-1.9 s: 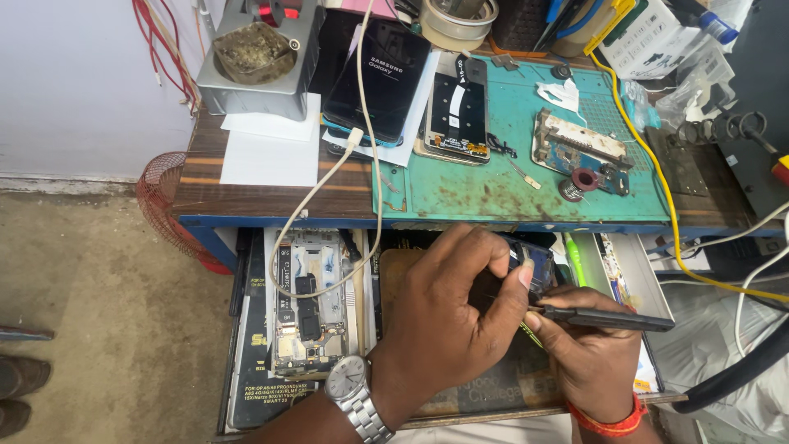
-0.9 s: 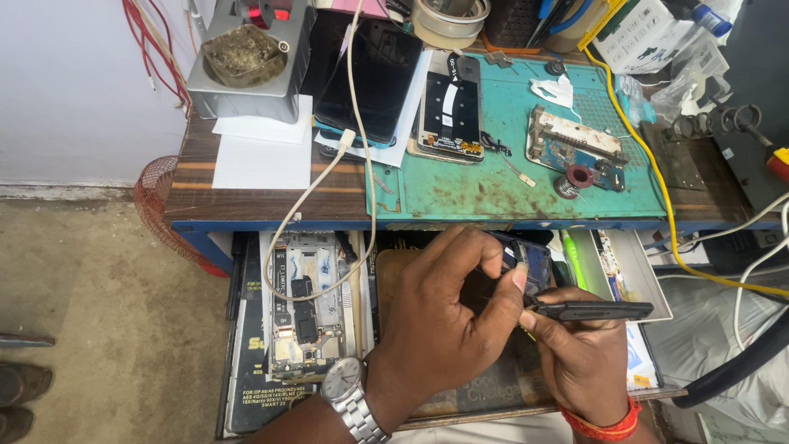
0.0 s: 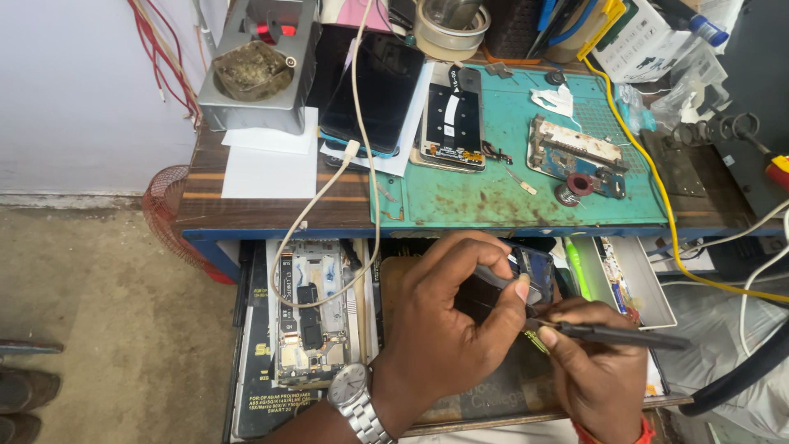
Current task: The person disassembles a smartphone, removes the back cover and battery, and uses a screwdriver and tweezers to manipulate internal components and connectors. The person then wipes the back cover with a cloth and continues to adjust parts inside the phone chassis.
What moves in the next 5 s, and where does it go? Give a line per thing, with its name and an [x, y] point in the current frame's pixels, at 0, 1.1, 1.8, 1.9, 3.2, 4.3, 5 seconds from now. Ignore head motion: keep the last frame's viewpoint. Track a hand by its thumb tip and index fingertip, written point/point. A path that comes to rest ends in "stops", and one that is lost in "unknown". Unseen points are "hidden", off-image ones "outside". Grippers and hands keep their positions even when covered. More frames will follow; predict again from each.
phone display panel with silver back: [481, 292] [485, 292] [494, 287] [495, 283] [497, 279] [488, 270] [488, 266]
black phone chassis with metal plate: [510, 266] [516, 271] [542, 279] [544, 279] [539, 285] [517, 287] [513, 283]
black-handled pry tool with metal blade: [604, 334] [562, 326] [552, 321] [565, 326] [590, 282] stops
left hand: [518, 288]/[500, 277] [517, 296]/[504, 272] [526, 320]/[514, 252] [526, 320]/[515, 245] [525, 319]/[515, 231] [529, 315]/[494, 205] [528, 315]/[495, 211]
right hand: [545, 335]/[558, 327] [511, 344]/[518, 338] [509, 339]/[503, 321] [516, 345]/[515, 325] [586, 261]/[590, 246] [547, 347]/[539, 328] [531, 339]/[529, 323]

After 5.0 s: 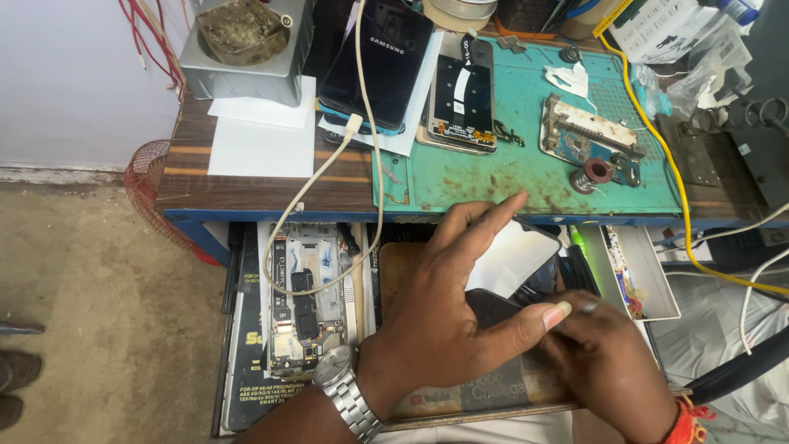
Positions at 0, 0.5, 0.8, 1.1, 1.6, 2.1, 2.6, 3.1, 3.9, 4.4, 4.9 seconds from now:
phone display panel with silver back: [508, 264] [514, 264] [516, 264] [514, 264] [512, 266] [515, 274] [514, 276] [518, 289] [538, 307] [525, 317] [527, 315]
black phone chassis with metal plate: [535, 284] [541, 287] [542, 285] [540, 285] [539, 285] [546, 291] [547, 289] [532, 265] [554, 279] [542, 288] [542, 285]
left hand: [553, 320]/[516, 202] [556, 322]/[522, 196] [557, 321]/[522, 198] [556, 321]/[523, 195] [559, 322]/[527, 200] [564, 328]/[537, 216] [553, 315]/[534, 227] [549, 303]/[542, 262] [554, 317]/[548, 279] [557, 314]/[540, 290] [559, 311]/[528, 292]
right hand: [538, 335]/[536, 319] [563, 275]/[582, 278] [562, 266]/[586, 272] [562, 263]/[585, 272] [562, 258]/[579, 272] [581, 266]/[586, 259] [573, 291]/[565, 280] [552, 316]/[548, 305] [545, 321]/[546, 311] [532, 325]/[527, 323] [524, 342]/[539, 346]

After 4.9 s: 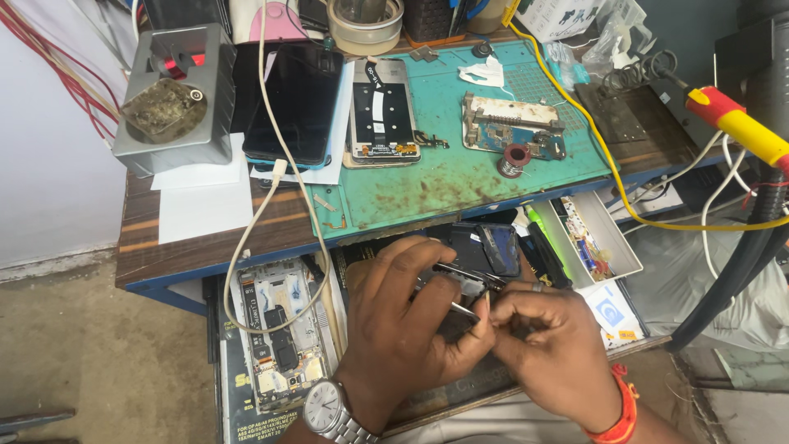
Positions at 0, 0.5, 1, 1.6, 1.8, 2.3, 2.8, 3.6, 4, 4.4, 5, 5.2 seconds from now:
phone display panel with silver back: [454, 313] [449, 315] [444, 300] [453, 311] [439, 307] [411, 297] [400, 291] [403, 293] [404, 291] [401, 293] [405, 298] [408, 302]
black phone chassis with metal plate: [462, 282] [458, 281] [456, 274] [462, 284] [449, 280] [421, 273] [412, 269] [417, 270] [424, 260] [421, 255] [423, 252] [429, 257]
black-handled pry tool with metal blade: [545, 257] [545, 257] [545, 257] [545, 257] [545, 257] [540, 305] [552, 307] [502, 337] [494, 346] [493, 338] [502, 316] [506, 314]
left hand: [484, 303]/[449, 292] [477, 299]/[443, 298] [475, 294]/[442, 270] [483, 309]/[445, 277] [476, 302]/[430, 273] [446, 288]/[409, 283] [450, 285]/[401, 274] [459, 286]/[404, 275] [438, 283]/[397, 274] [432, 279]/[387, 273] [436, 283]/[391, 282] [443, 287]/[397, 284]
right hand: [488, 335]/[500, 335] [536, 290]/[536, 272] [580, 244]/[588, 242] [547, 291]/[565, 278] [553, 287]/[574, 278] [525, 314]/[524, 294] [516, 297]/[514, 271] [462, 317]/[476, 296] [451, 330]/[463, 312] [456, 336]/[460, 321] [468, 324]/[465, 321] [469, 323]/[465, 320]

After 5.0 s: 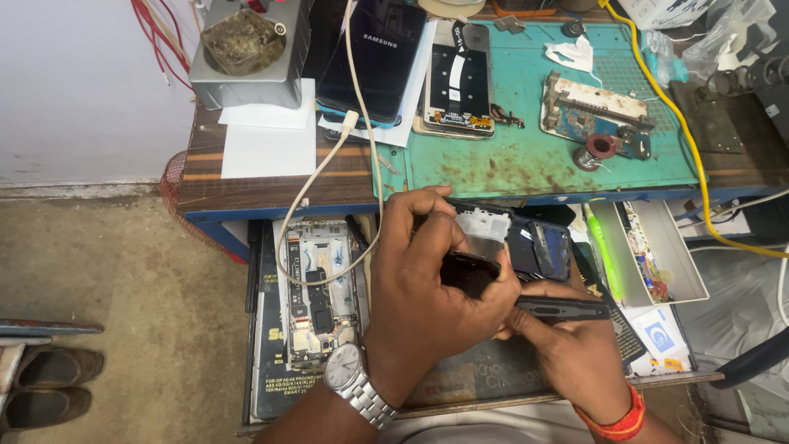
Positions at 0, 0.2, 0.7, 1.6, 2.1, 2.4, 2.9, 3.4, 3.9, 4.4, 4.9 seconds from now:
phone display panel with silver back: [469, 270] [473, 275] [484, 279] [501, 300] [508, 294] [501, 291] [499, 289] [508, 292] [504, 288] [493, 278] [490, 255]
black phone chassis with metal plate: [482, 229] [487, 235] [502, 240] [533, 278] [553, 292] [562, 292] [572, 292] [569, 291] [570, 289] [584, 286] [615, 286]
black-handled pry tool with metal blade: [552, 310] [556, 309] [581, 284] [540, 354] stops
left hand: [503, 260]/[457, 251] [512, 265]/[464, 254] [520, 275]/[476, 250] [524, 335]/[521, 246] [537, 343]/[539, 242] [549, 341]/[548, 229] [545, 333]/[543, 236] [536, 345]/[546, 224] [528, 348]/[539, 217] [522, 329]/[532, 194] [514, 290]/[476, 149]
right hand: [509, 312]/[507, 309] [510, 311]/[506, 308] [542, 299]/[537, 292] [538, 324]/[523, 214] [552, 354]/[544, 228] [567, 357]/[556, 240] [575, 346]/[570, 240] [573, 348]/[568, 242] [579, 342]/[578, 233] [615, 331]/[615, 227] [670, 319]/[670, 225]

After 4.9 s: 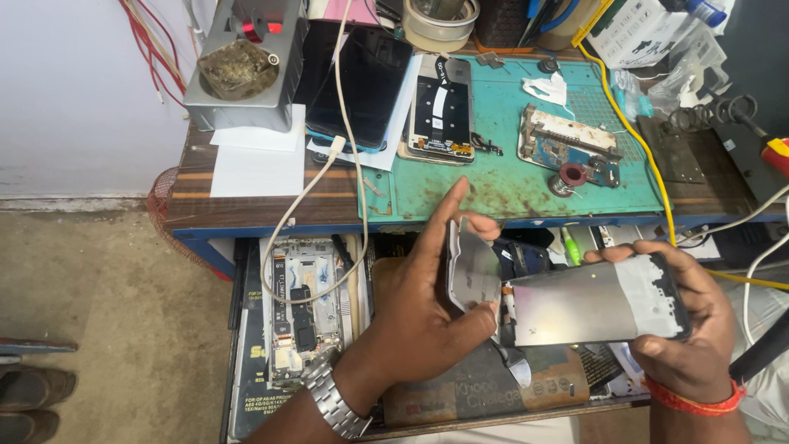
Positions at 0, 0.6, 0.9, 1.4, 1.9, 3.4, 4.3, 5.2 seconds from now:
phone display panel with silver back: [473, 271] [461, 265] [434, 248] [432, 250] [445, 257] [395, 235] [429, 241] [424, 230]
black phone chassis with metal plate: [592, 303] [593, 327] [609, 324] [600, 336] [590, 346] [580, 340] [583, 329] [574, 327]
left hand: [496, 305]/[461, 174] [500, 314]/[501, 251] [493, 299]/[492, 240] [503, 297]/[486, 237] [497, 305]/[501, 258] [467, 256]/[467, 242] [480, 273]/[483, 254] [481, 270]/[480, 247]
right hand: [641, 334]/[641, 246] [596, 373]/[662, 268] [636, 373]/[694, 282] [606, 389]/[688, 305] [553, 398]/[654, 313] [564, 363]/[642, 309] [550, 352]/[627, 303] [557, 341]/[611, 298]

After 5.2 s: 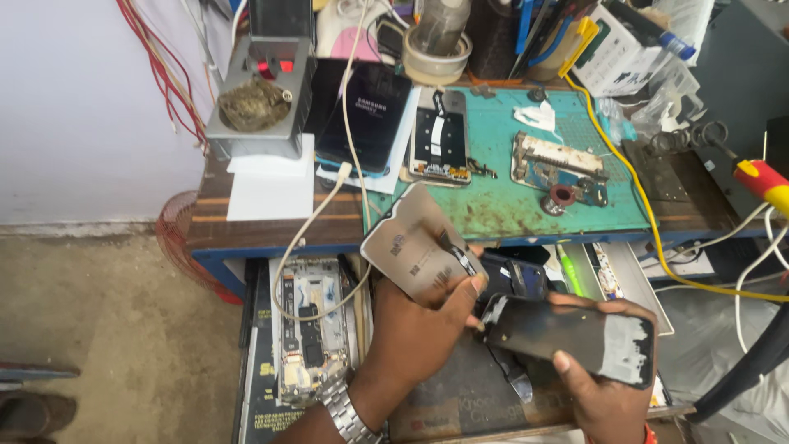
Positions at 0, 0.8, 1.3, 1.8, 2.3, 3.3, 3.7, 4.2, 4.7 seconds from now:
phone display panel with silver back: [422, 247] [478, 146] [486, 118] [488, 115] [493, 109] [485, 128] stops
black phone chassis with metal plate: [567, 338] [507, 352] [509, 360] [510, 359] [513, 367] [522, 367] [475, 323] [499, 325] [500, 319]
left hand: [476, 284]/[474, 262] [492, 164]/[447, 123] [499, 125]/[474, 96] [490, 141]/[477, 129] [512, 177]/[502, 172] [537, 314]/[539, 335] [475, 269]/[502, 294] [505, 323]/[511, 300] [499, 328]/[487, 308]
right hand: [552, 352]/[601, 309] [499, 395]/[526, 318] [497, 396]/[526, 320] [499, 393]/[527, 324] [501, 403]/[531, 332] [542, 407]/[526, 313] [532, 317]/[549, 280] [503, 372]/[515, 326] [563, 334]/[554, 322]

